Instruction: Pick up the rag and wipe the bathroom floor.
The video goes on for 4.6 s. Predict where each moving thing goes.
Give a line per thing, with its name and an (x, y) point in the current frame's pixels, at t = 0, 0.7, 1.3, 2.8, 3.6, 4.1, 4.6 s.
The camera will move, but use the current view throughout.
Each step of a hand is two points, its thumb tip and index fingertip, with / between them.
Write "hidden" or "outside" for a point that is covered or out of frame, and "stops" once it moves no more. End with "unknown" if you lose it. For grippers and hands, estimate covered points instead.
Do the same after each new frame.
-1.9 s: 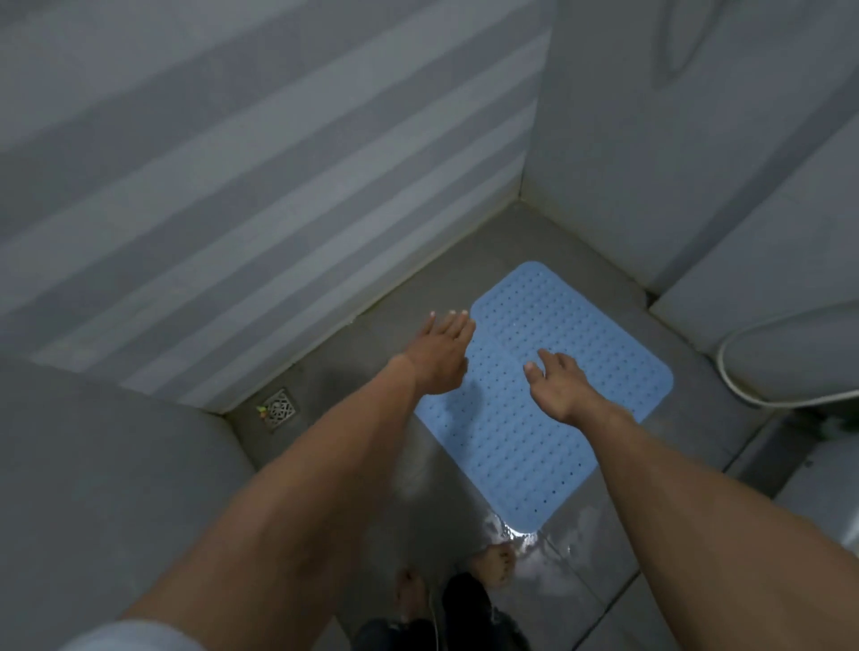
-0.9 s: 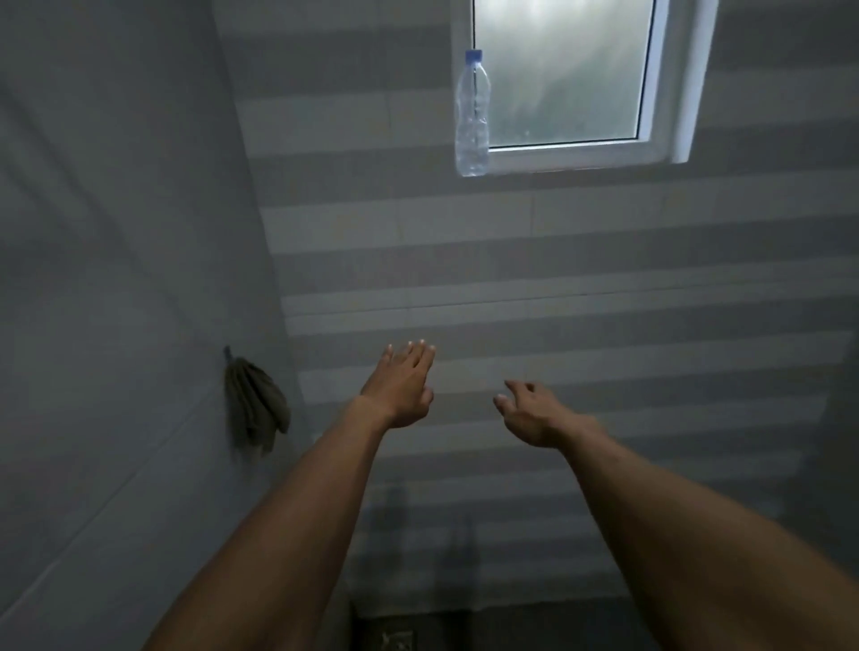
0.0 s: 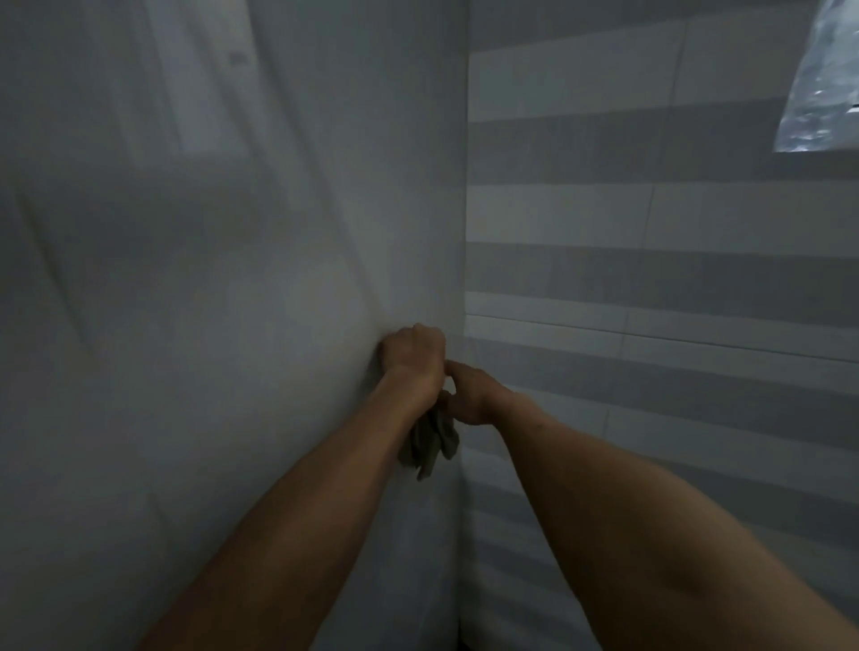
gray-brown rag: (429, 430) (579, 342) (803, 496) outside outside outside outside
left hand: (417, 360)/(418, 349) (566, 331)/(555, 324) (746, 449)/(758, 461) outside outside outside outside
right hand: (434, 391)/(439, 368) (606, 291)/(608, 300) outside outside outside outside outside

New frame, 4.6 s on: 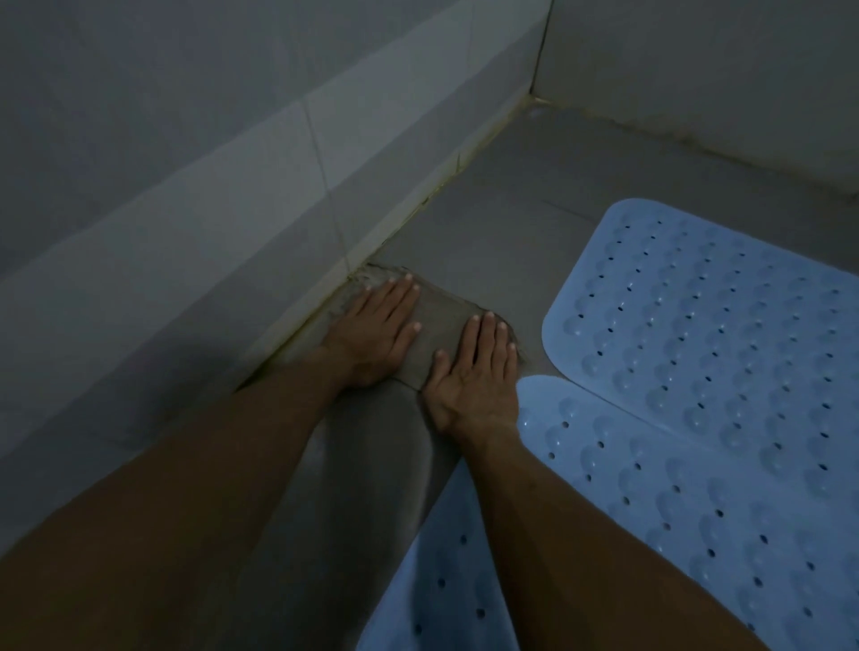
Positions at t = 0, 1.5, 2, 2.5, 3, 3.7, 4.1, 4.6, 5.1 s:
gray-brown rag: (432, 332) (509, 208) (524, 185) (561, 170) (691, 189) (793, 233) outside outside outside
left hand: (415, 321)/(413, 281) (499, 203)/(495, 180) (515, 178)/(507, 156) (554, 160)/(533, 144) (687, 182)/(657, 162) (779, 230)/(760, 203) outside outside outside
right hand: (445, 349)/(480, 316) (521, 211)/(549, 196) (532, 185)/(558, 172) (581, 169)/(590, 150) (717, 188)/(719, 170) (831, 236)/(829, 215) outside outside outside

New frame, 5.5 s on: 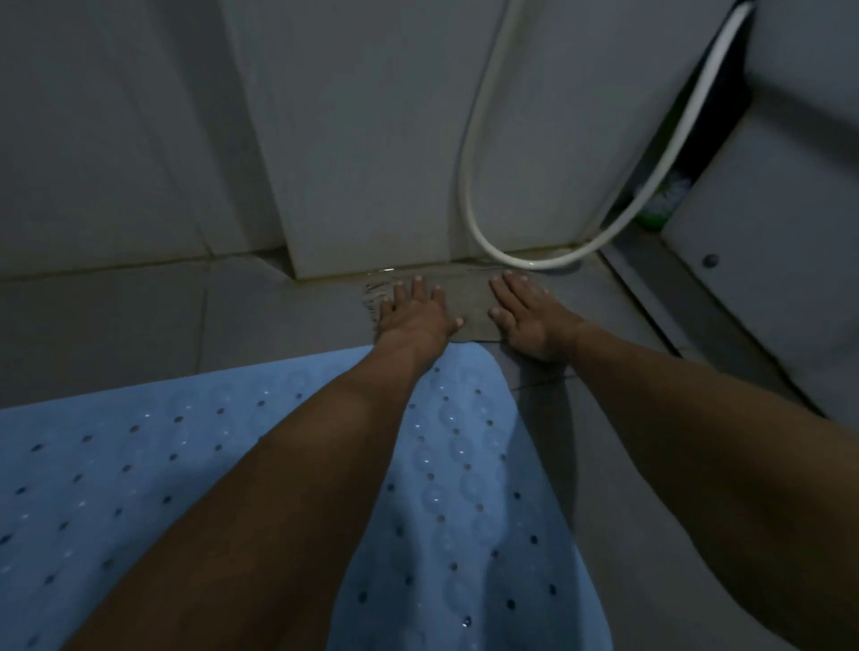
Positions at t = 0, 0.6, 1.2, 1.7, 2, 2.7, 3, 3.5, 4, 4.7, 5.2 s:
gray-brown rag: (464, 306) (584, 369) (639, 471) (638, 464) (635, 467) (740, 617) outside outside outside hidden hidden
left hand: (461, 315)/(435, 282) (597, 396)/(558, 343) (660, 536)/(616, 456) (651, 529)/(614, 448) (662, 538)/(616, 452) outside/(716, 600) outside outside outside unknown
right hand: (494, 306)/(498, 277) (627, 379)/(623, 340) (682, 484)/(687, 430) (663, 498)/(679, 426) (677, 498)/(679, 428) (805, 643)/(791, 564) outside outside outside unknown

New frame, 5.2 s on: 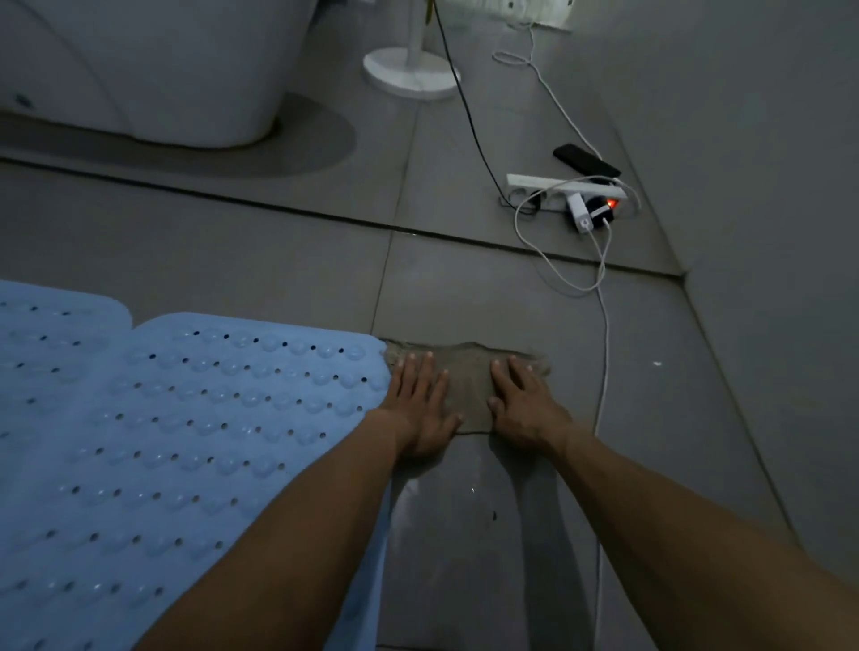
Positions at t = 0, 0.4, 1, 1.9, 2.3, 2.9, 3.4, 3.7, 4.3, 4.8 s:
gray-brown rag: (466, 385) (470, 440) (439, 404) hidden hidden hidden hidden hidden hidden hidden
left hand: (459, 412)/(442, 365) (457, 449)/(446, 438) (397, 408)/(383, 411) unknown
right hand: (489, 396)/(497, 361) (485, 431)/(501, 424) (454, 372)/(457, 383) unknown

